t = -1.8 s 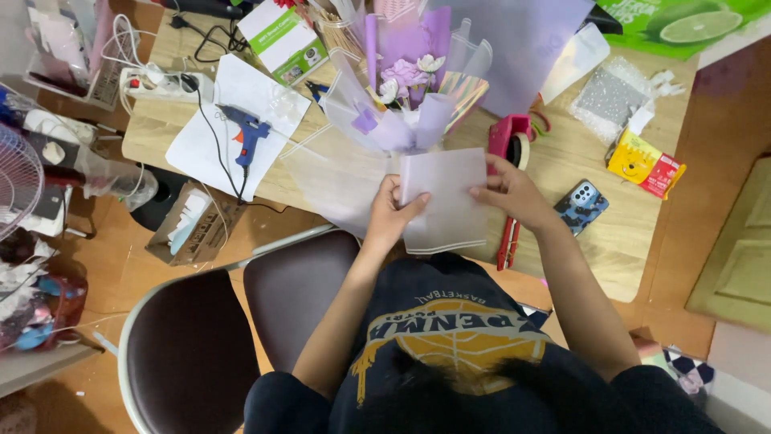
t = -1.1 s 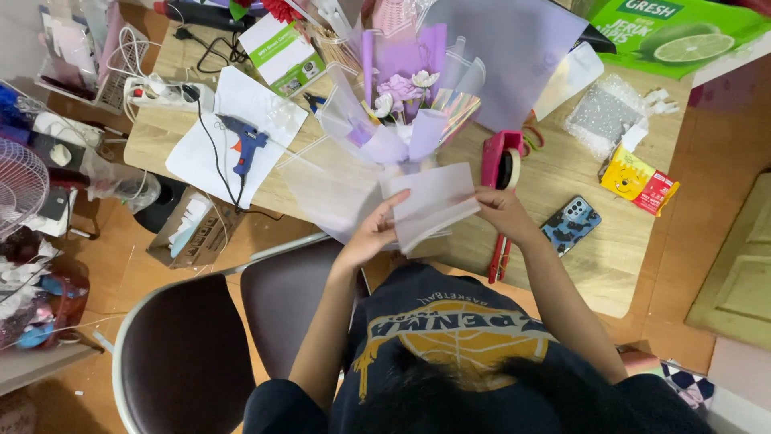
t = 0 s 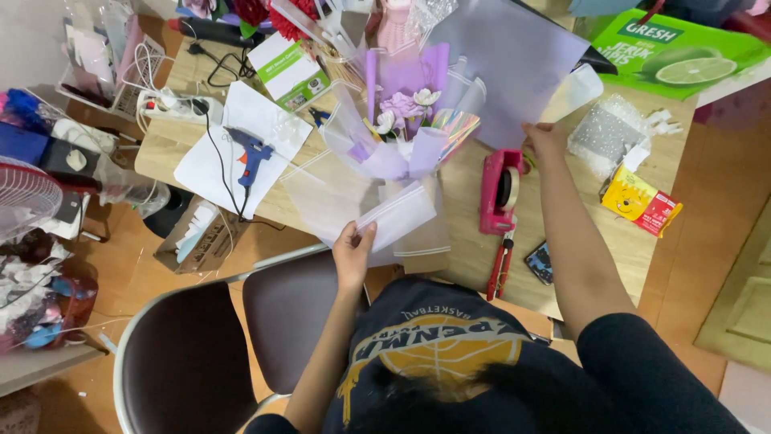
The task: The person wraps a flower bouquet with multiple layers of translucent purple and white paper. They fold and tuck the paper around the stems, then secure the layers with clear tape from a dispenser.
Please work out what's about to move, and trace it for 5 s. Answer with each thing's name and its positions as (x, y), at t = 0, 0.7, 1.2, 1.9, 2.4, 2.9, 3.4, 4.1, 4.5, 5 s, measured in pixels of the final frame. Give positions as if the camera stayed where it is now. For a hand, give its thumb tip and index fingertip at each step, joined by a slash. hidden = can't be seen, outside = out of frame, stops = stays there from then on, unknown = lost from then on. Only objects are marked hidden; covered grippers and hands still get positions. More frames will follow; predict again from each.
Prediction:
small translucent white wrapping sheet: (396, 216) (411, 207) (422, 207) (422, 217) (414, 200) (412, 197) (415, 195) (417, 198) (415, 198) (410, 205)
large translucent purple wrapping sheet: (512, 66) (559, 107) (551, 87) stops
left hand: (371, 228)/(369, 227) (387, 215)/(385, 212) (394, 217)/(392, 216) (384, 219)/(389, 221) (383, 196)/(385, 198) (385, 192)/(384, 195) (385, 188)/(386, 191) (384, 187)/(386, 190) (383, 187)/(385, 192) (402, 201)/(372, 192)
right hand: (522, 123)/(537, 125) (611, 173)/(618, 172) (584, 141)/(622, 136) (451, 194)/(453, 200) (440, 182)/(445, 189) (435, 178)/(441, 182) (438, 177)/(444, 182) (437, 175)/(443, 179) (436, 176)/(443, 184) (440, 184)/(445, 188)

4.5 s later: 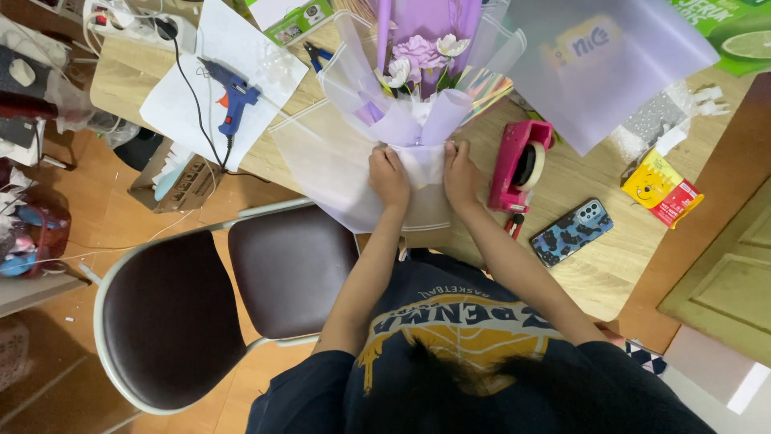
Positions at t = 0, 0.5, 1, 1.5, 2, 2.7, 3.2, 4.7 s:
small translucent white wrapping sheet: (422, 165) (417, 177) (420, 200) (425, 174) (429, 175) (423, 167) (427, 165) (438, 153)
left hand: (386, 149)/(388, 154) (409, 173)/(374, 158) (385, 182)/(392, 193) (399, 179)/(395, 168) (404, 175)/(400, 164) (402, 166)/(398, 153) (423, 161)/(398, 147) (450, 168)/(405, 145)
right hand: (449, 143)/(454, 152) (453, 155)/(457, 159) (508, 152)/(483, 136) (464, 168)/(467, 167) (457, 155)/(463, 154) (455, 142)/(457, 145) (454, 144)/(458, 148) (529, 190)/(533, 189)

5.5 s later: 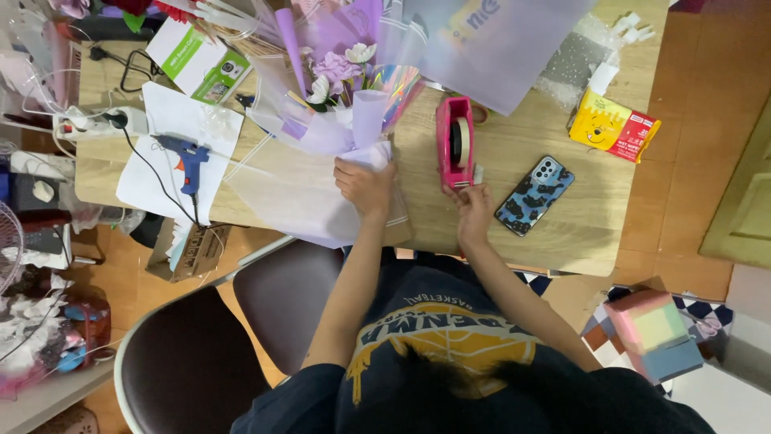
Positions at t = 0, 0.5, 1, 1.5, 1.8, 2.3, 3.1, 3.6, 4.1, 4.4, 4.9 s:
right hand: (464, 184)/(471, 192) (468, 188)/(475, 205) (456, 201)/(465, 214) (399, 157)/(399, 153) (401, 148)/(399, 144) (394, 139)/(393, 141) (388, 138)/(401, 148) (390, 139)/(401, 147) (395, 145)/(402, 147) (396, 145)/(403, 149) (412, 143)/(406, 140)

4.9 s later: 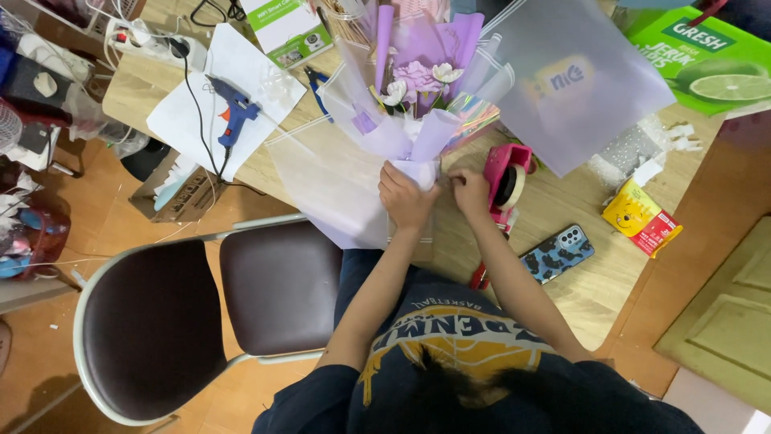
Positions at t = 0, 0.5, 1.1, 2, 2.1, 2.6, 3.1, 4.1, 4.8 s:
small translucent white wrapping sheet: (417, 172) (415, 178) (416, 186) (404, 210) (409, 217) (411, 225) (409, 238) (408, 260) (419, 257)
purple wrapped flower bouquet: (413, 101) (417, 98) (419, 116) (382, 138) (386, 142) (410, 154) (405, 162) (384, 190) (409, 180)
left hand: (432, 186)/(386, 162) (398, 182)/(389, 164) (400, 178)/(389, 171) (403, 205)/(397, 201) (409, 204)/(399, 199) (419, 233)/(397, 199) (416, 241)/(399, 211) (415, 257)/(390, 237) (427, 259)/(388, 232)
right hand: (452, 176)/(448, 172) (420, 175)/(443, 173) (428, 185)/(444, 176) (404, 218)/(426, 198) (403, 227)/(429, 198) (400, 241)/(433, 206) (406, 242)/(421, 221) (431, 255)/(449, 235) (503, 208)/(501, 216)

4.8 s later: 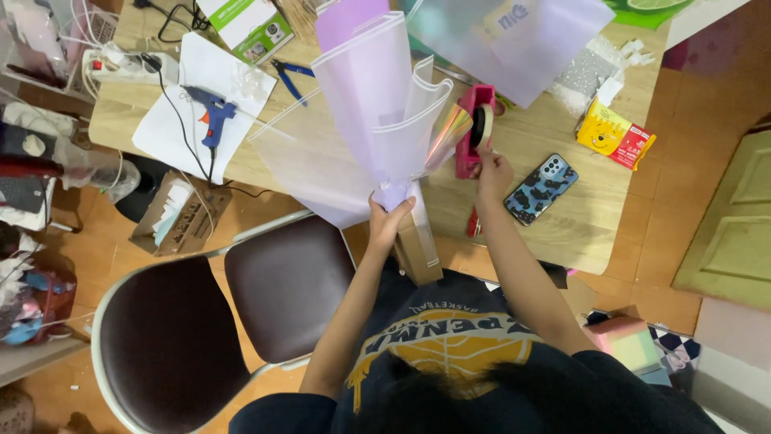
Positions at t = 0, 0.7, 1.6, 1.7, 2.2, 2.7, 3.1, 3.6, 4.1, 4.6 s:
small translucent white wrapping sheet: (411, 201) (409, 193) (422, 184) (424, 184) (416, 180) (414, 176) (406, 181) (412, 167) (414, 162) (415, 168)
purple wrapped flower bouquet: (385, 127) (376, 121) (388, 111) (390, 110) (383, 104) (386, 101) (381, 104) (386, 94) stops
pink tape dispenser: (476, 130) (463, 141) (470, 128) stops
left hand: (418, 195)/(378, 188) (417, 180)/(380, 181) (428, 170)/(386, 176) (432, 171)/(389, 176) (424, 165)/(385, 172) (419, 164)/(385, 168) (412, 172)/(377, 169) (415, 169)/(381, 160) (417, 160)/(372, 157) (415, 167)/(367, 161)
right hand: (483, 148)/(482, 157) (491, 171)/(499, 184) (486, 165)/(494, 175) (484, 165)/(493, 175) (483, 164)/(492, 175) (462, 179)/(462, 179) (411, 209)/(409, 204) (395, 208)/(392, 206) (402, 198)/(412, 195) (401, 200)/(429, 185)

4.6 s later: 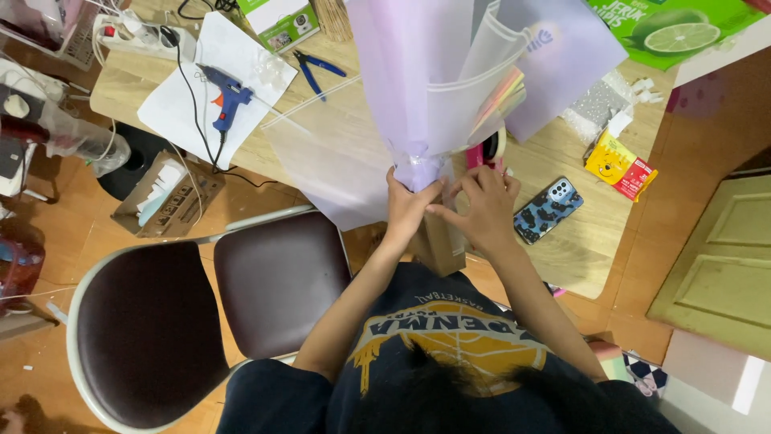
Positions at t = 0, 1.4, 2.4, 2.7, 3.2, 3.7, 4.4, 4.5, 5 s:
small translucent white wrapping sheet: (446, 177) (412, 194) (419, 188) (420, 181) (420, 183) (418, 183) (450, 196) (459, 198) (488, 219)
purple wrapped flower bouquet: (428, 105) (390, 97) (412, 93) (413, 90) (413, 94) (409, 92) (438, 108) (448, 111) (496, 136)
left hand: (451, 176)/(396, 164) (412, 167)/(375, 156) (435, 162)/(393, 143) (421, 164)/(382, 148) (426, 160)/(387, 146) (421, 169)/(382, 153) (451, 192)/(420, 173) (461, 196)/(429, 172) (489, 217)/(467, 188)
right hand: (428, 207)/(457, 195) (408, 170)/(421, 167) (422, 170)/(438, 160) (432, 165)/(440, 162) (430, 163)/(440, 165) (431, 187)/(436, 175) (442, 208)/(470, 172) (448, 216)/(472, 179) (492, 204)/(504, 181)

